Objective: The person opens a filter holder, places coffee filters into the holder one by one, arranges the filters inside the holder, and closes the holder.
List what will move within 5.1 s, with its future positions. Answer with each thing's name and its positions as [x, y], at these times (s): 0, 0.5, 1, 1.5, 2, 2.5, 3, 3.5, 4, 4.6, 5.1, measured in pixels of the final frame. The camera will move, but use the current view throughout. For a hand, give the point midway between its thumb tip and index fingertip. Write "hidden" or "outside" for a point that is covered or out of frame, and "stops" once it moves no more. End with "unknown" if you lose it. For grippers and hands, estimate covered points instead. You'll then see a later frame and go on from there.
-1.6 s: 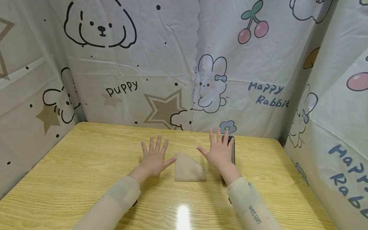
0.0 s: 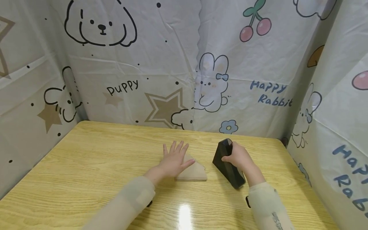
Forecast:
black filter holder with clear hinged lid: [228, 164] [228, 171] [227, 176] [220, 181] [212, 179] [203, 173] [197, 168] [195, 167] [193, 166] [191, 165] [187, 165]
stack of brown paper coffee filters: [193, 171] [193, 171] [193, 171] [183, 160] [181, 157] [179, 149] [177, 145] [181, 147] stops
left hand: [187, 150] [208, 152] [213, 162] [208, 173] [201, 172] [193, 166] [187, 160] [185, 159] [183, 160] [179, 160] [174, 159]
right hand: [221, 150] [221, 161] [219, 170] [213, 176] [204, 175] [196, 169] [190, 164] [188, 162] [190, 162] [192, 160] [192, 157]

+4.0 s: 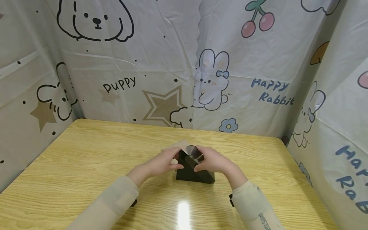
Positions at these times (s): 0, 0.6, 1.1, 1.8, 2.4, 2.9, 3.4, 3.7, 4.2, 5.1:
black filter holder with clear hinged lid: [193, 167] [190, 167] [186, 166] [184, 166] [181, 166] [178, 166] [175, 166] stops
left hand: [182, 161] [178, 161] [173, 159] [169, 160] [166, 158] [159, 160] [155, 160] stops
right hand: [189, 162] [191, 160] [191, 157] [195, 152] [195, 152] [195, 152] [195, 152] [194, 157] [196, 158] [202, 159]

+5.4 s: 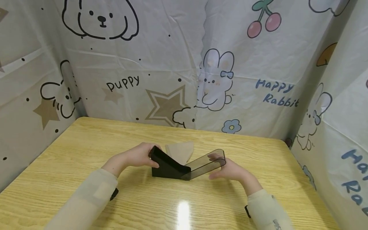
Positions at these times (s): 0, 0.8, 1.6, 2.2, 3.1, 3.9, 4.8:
stack of brown paper coffee filters: [181, 152] [181, 152] [195, 153] [203, 156] [214, 160] [222, 173] [222, 173]
right hand: [203, 163] [186, 160] [201, 162] [202, 161] [206, 163] [213, 168] [223, 162]

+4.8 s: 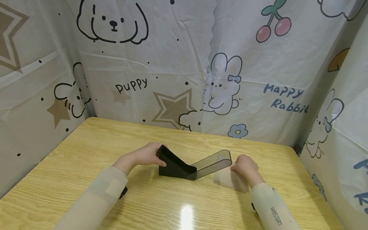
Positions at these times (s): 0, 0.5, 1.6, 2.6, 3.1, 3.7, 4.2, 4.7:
brown paper coffee filter: [231, 174] [232, 173] [243, 141] [218, 128] [203, 135] [194, 142] [189, 145] [187, 148]
right hand: [229, 166] [232, 164] [246, 138] [223, 126] [207, 132] [196, 139] [191, 142] [188, 145]

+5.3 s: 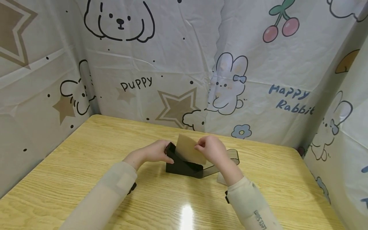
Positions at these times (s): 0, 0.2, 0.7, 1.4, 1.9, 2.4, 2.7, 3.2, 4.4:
brown paper coffee filter: [190, 150] [189, 151] [187, 153] [183, 154] [183, 155] [182, 155] [186, 156] stops
right hand: [191, 148] [190, 149] [188, 151] [186, 153] [185, 155] [184, 154] [194, 145] [240, 144] [233, 164]

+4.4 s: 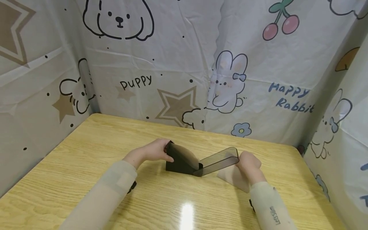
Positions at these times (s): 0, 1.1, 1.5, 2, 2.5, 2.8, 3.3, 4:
brown paper coffee filter: [237, 172] [248, 165] [252, 162] [253, 153] [253, 149] [252, 146] [252, 140] [248, 134]
right hand: [232, 163] [247, 155] [251, 152] [252, 146] [252, 141] [253, 138] [253, 132] [251, 128]

